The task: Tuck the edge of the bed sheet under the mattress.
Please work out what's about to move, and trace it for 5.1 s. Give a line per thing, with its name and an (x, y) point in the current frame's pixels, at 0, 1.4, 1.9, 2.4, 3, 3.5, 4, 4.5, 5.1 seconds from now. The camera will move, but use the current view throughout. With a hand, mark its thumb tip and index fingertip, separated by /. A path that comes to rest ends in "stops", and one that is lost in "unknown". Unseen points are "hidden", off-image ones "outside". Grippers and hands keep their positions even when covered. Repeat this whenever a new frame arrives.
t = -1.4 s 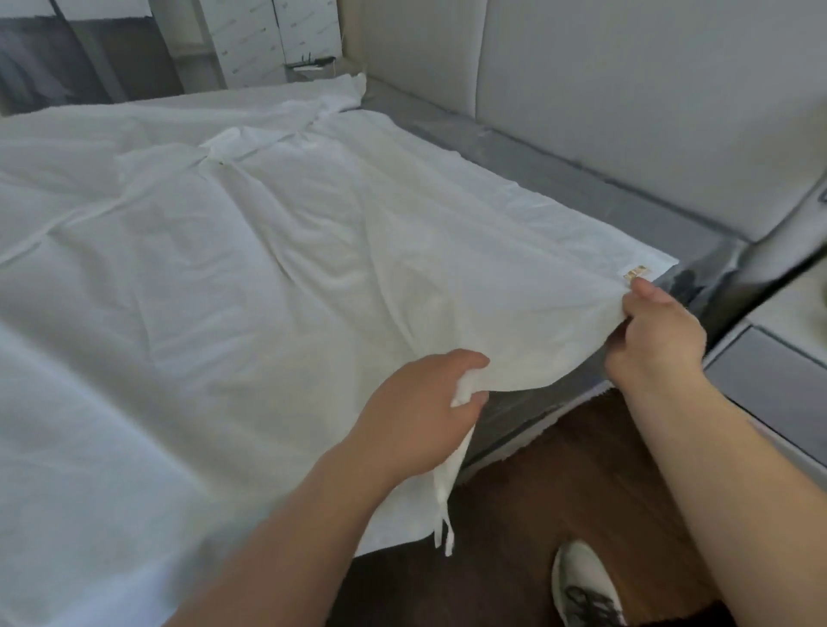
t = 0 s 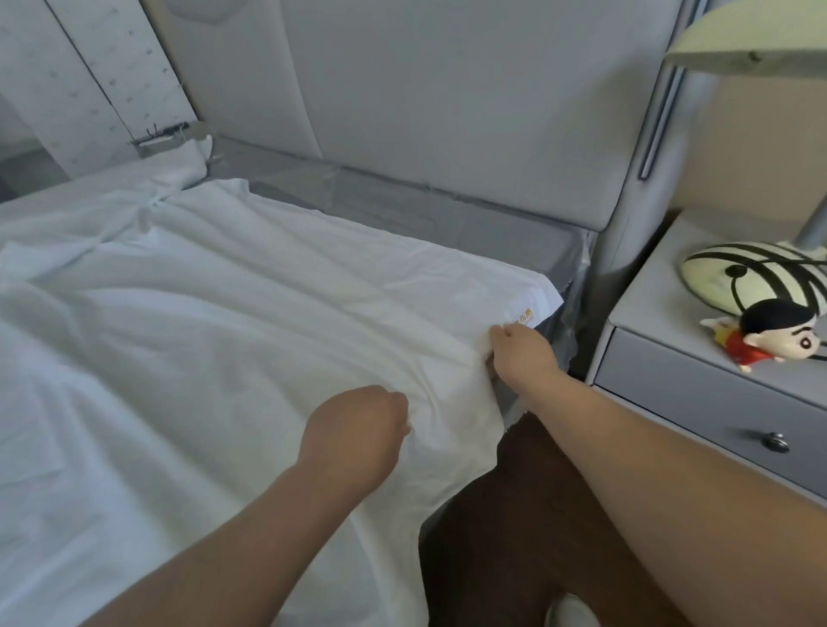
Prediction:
white bed sheet: (207, 349) (96, 410) (196, 322) (264, 290) (279, 288) (207, 301) outside outside outside
left hand: (402, 411)/(386, 424) (404, 549)/(391, 554) (449, 409)/(414, 382) (448, 354)/(445, 359) (465, 371)/(452, 356) (422, 413)/(418, 393) outside outside outside
right hand: (505, 334)/(498, 356) (471, 416)/(470, 436) (530, 276)/(529, 331) (543, 282)/(538, 297) (539, 298)/(536, 309) (521, 281)/(534, 267) (280, 500)/(288, 468) outside/(166, 601) (199, 600)/(199, 558)

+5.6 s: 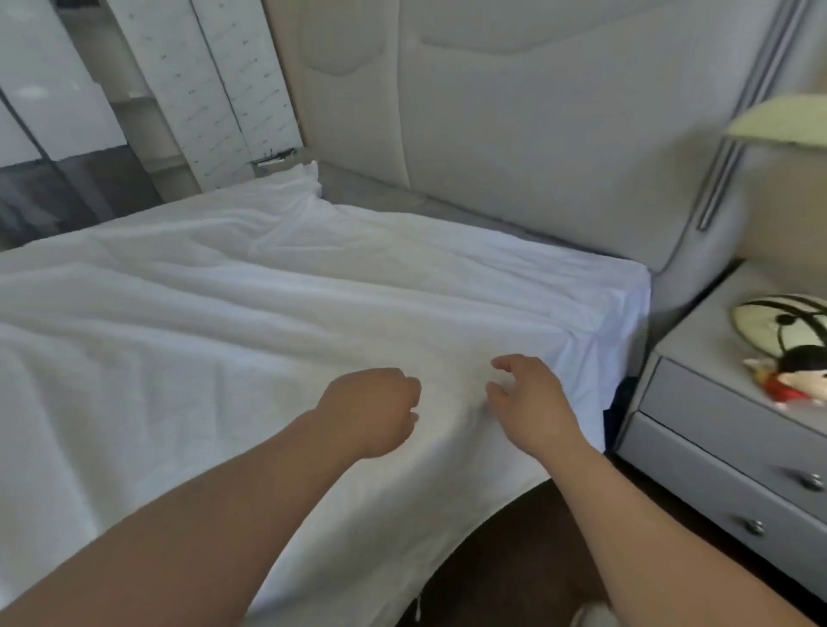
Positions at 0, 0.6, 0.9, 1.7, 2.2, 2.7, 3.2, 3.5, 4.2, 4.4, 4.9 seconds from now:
white bed sheet: (246, 336) (379, 298) (391, 281) (376, 283) (391, 281) (409, 279) (409, 267) (410, 261) stops
left hand: (413, 411)/(408, 400) (522, 363)/(510, 363) (523, 365)/(501, 356) (522, 345)/(521, 321) (516, 319)/(506, 320) (536, 330)/(532, 297) (537, 326)/(537, 295) (526, 324)/(509, 292) (507, 320)/(495, 318) (506, 310)/(492, 311) (509, 307)/(494, 305)
right hand: (493, 381)/(494, 359) (600, 350)/(610, 333) (590, 296)/(599, 288) (597, 281)/(610, 296) (596, 271)/(605, 290) (599, 257)/(603, 253) (645, 271)/(641, 263) (653, 268)/(650, 261) (634, 262)/(636, 284) (637, 271)/(645, 288) (659, 235)/(662, 243)

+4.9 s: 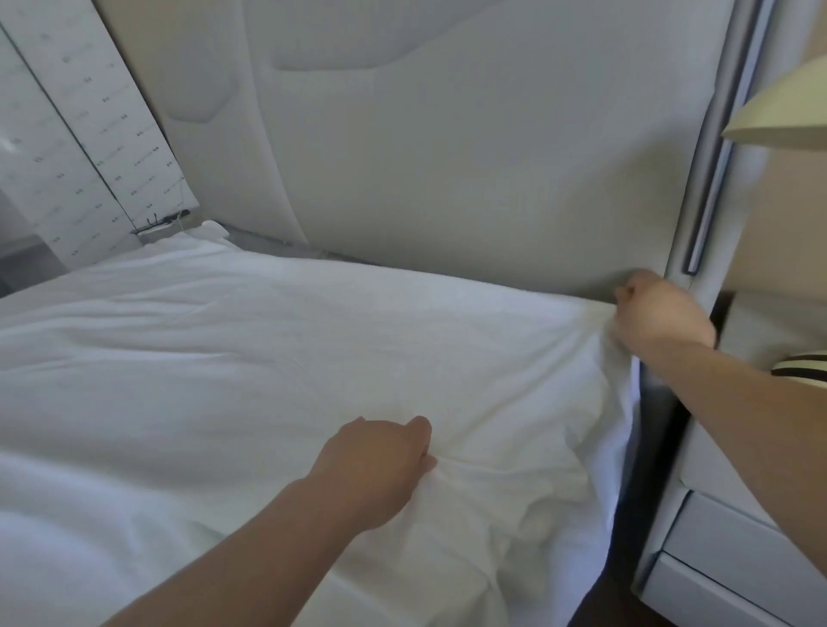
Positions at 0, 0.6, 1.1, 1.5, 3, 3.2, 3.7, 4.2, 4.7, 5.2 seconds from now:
white bed sheet: (246, 394) (243, 393) (239, 381) (257, 336) (213, 315) (205, 316) (190, 321) (190, 310) (185, 311) (175, 310)
left hand: (430, 450)/(406, 452) (434, 459)/(416, 464) (380, 377)/(368, 396) (370, 350)/(327, 331) (370, 368)/(328, 323) (369, 367)/(327, 322) (313, 302)/(280, 284) (296, 332)/(268, 305) stops
right hand: (626, 289)/(634, 300) (626, 314)/(622, 315) (547, 312)/(540, 313) (413, 333)/(407, 316) (427, 278)/(427, 275) (415, 271)/(418, 273) (344, 254)/(344, 256) (336, 258)/(334, 257) (330, 257)/(330, 263) (274, 265)/(281, 258)

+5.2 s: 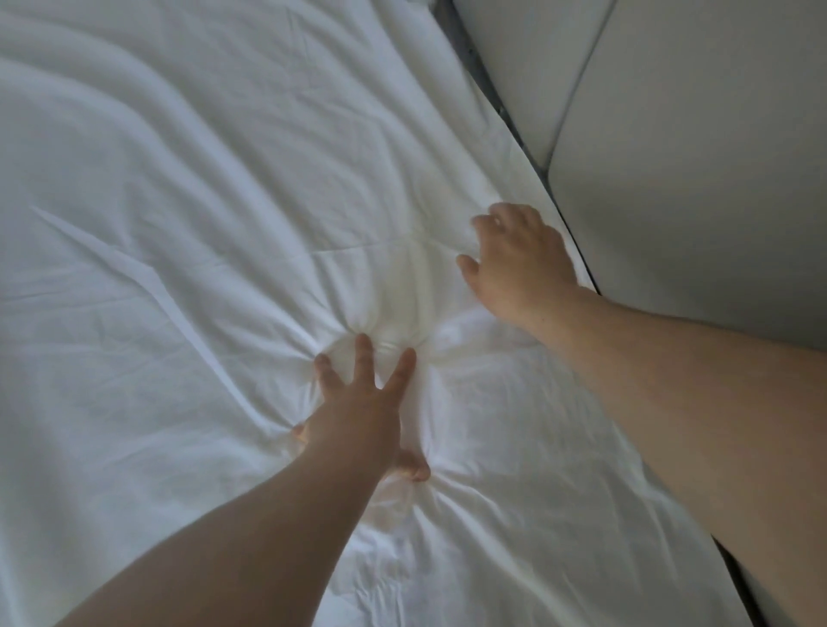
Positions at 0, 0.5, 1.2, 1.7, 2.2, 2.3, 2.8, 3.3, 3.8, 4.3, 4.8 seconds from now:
white bed sheet: (258, 310) (245, 179) (295, 151) (283, 140) (296, 145) (308, 143) (383, 263) (306, 330) (343, 476) outside outside
left hand: (431, 472)/(412, 344) (409, 205)/(365, 162) (385, 228)/(373, 192) (385, 232)/(373, 195) (382, 231)/(371, 193) (383, 230)/(372, 193) (385, 211)/(373, 177) (497, 515)/(465, 388) outside outside outside
right hand: (459, 255)/(480, 223) (443, 287)/(449, 246) (466, 69)/(474, 60) (460, 74)/(461, 75) (426, 108)/(455, 92) (425, 142)/(448, 121) (461, 291)/(475, 254) (463, 292)/(482, 246) (632, 618)/(639, 538) outside outside

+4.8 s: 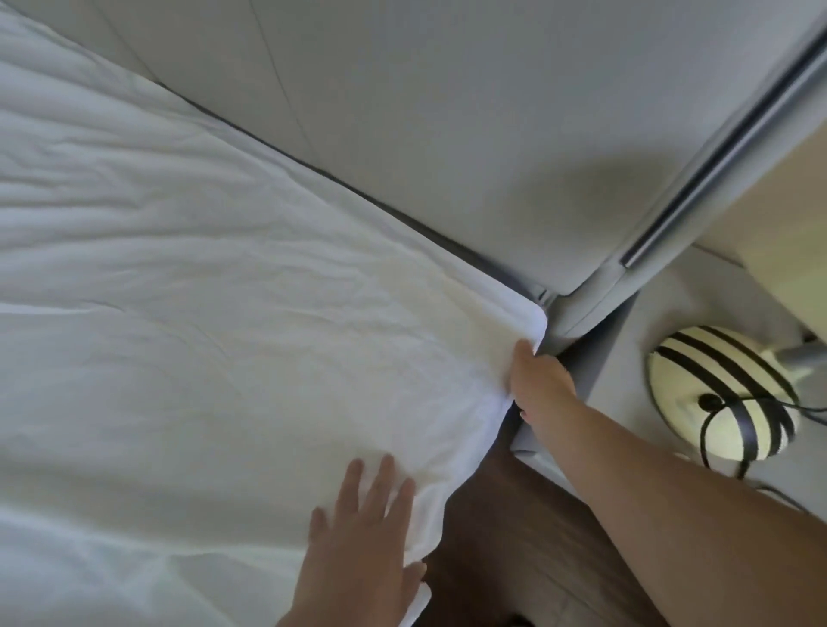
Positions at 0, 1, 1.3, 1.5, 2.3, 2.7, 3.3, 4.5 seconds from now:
white bed sheet: (220, 362) (196, 463) (150, 509) (47, 576) (74, 499) (99, 539) (42, 585) outside
left hand: (425, 550)/(412, 462) (387, 577)/(409, 520) outside/(391, 551) outside/(352, 601) outside/(318, 602) (339, 621)/(340, 616) outside/(274, 554) outside
right hand: (518, 357)/(531, 364) (532, 343)/(526, 341) (392, 447)/(407, 396) (395, 448)/(416, 394) (377, 334)/(394, 312) (370, 341)/(398, 310) (315, 389)/(336, 332) outside/(347, 584)

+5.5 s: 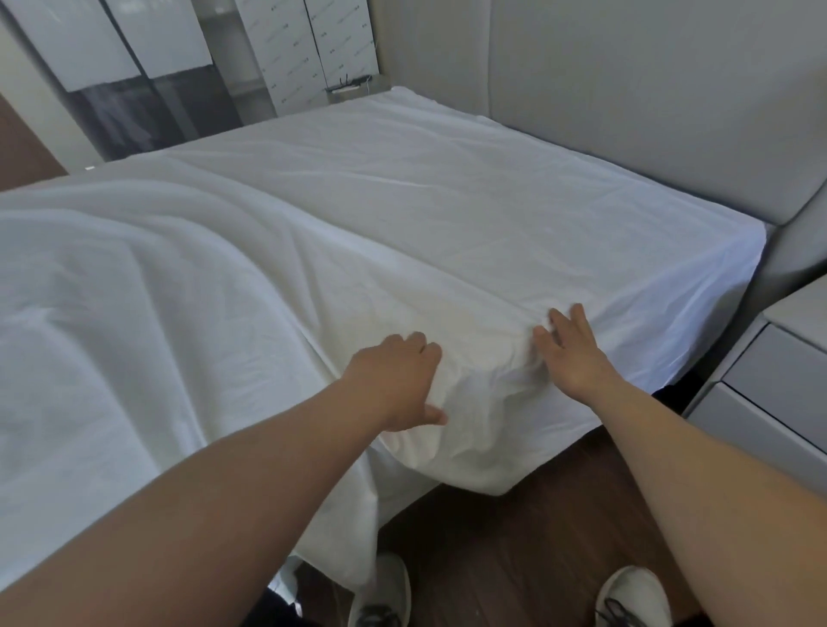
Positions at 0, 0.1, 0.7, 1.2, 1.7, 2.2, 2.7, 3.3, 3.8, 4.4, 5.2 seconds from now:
white bed sheet: (310, 284) (311, 286) (324, 273) (321, 271) (327, 265) (351, 252) (385, 245) (333, 259) (269, 266) (271, 250) (273, 249)
left hand: (441, 412)/(424, 367) (413, 399)/(418, 377) (405, 402)/(394, 405) (382, 403)/(369, 395) (360, 392)/(373, 399) (470, 350)/(465, 328) (517, 341)/(497, 337) (486, 387)/(462, 387) (319, 377)/(350, 354) (315, 341)/(334, 348) (322, 366)/(326, 375)
right hand: (536, 327)/(550, 310) (536, 326)/(550, 310) (536, 331)/(551, 310) (539, 344)/(550, 312) (549, 334)/(545, 335) (593, 323)/(580, 334) (573, 316)/(563, 335) (559, 329)/(553, 362) (445, 352)/(451, 370) (387, 284)/(399, 259) (384, 307)/(391, 282)

